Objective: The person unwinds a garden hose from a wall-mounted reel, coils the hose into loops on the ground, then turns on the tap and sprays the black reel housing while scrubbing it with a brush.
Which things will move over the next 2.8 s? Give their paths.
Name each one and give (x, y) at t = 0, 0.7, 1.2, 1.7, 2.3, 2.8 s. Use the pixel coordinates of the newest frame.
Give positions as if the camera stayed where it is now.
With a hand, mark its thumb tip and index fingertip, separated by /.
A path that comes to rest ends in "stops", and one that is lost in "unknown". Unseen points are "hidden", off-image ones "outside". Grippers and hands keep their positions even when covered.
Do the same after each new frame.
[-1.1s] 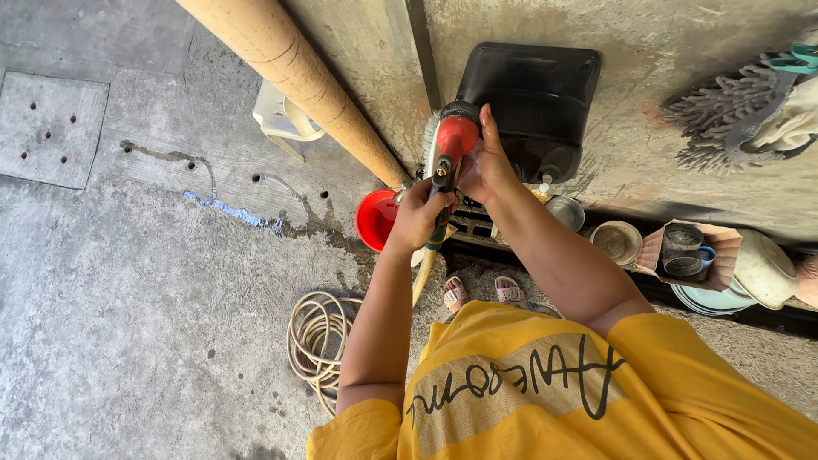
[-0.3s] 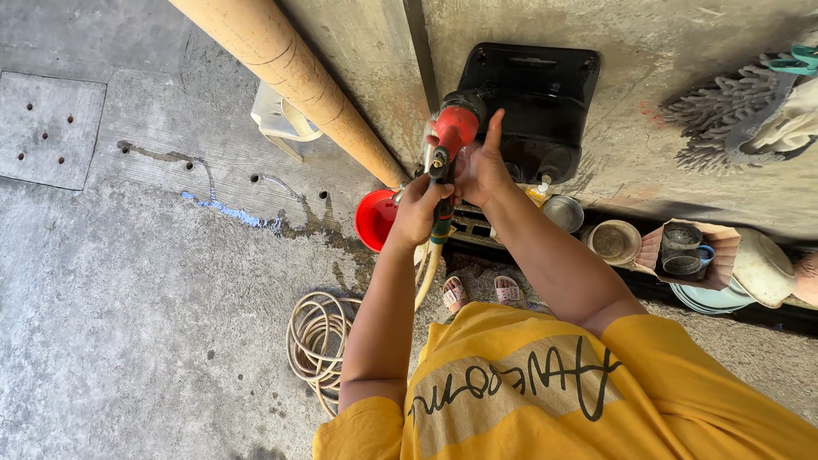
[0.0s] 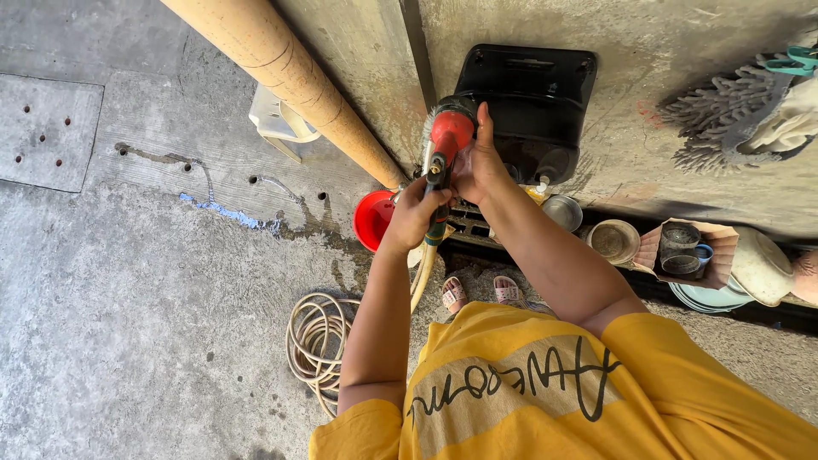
red hose spray nozzle: (446, 141) (443, 157) (447, 151) (444, 156) stops
white scrub brush: (428, 141) (566, 128) (504, 122) (518, 125) (485, 153) (488, 159)
left hand: (447, 198)/(449, 185) (439, 205)/(435, 197) (441, 203)/(440, 198) (436, 208)/(436, 203) stops
right hand: (494, 107)/(437, 131) (554, 167)/(570, 147) (484, 151)/(492, 144) (499, 153)/(505, 159) (481, 160)/(472, 174) (486, 161)/(479, 178)

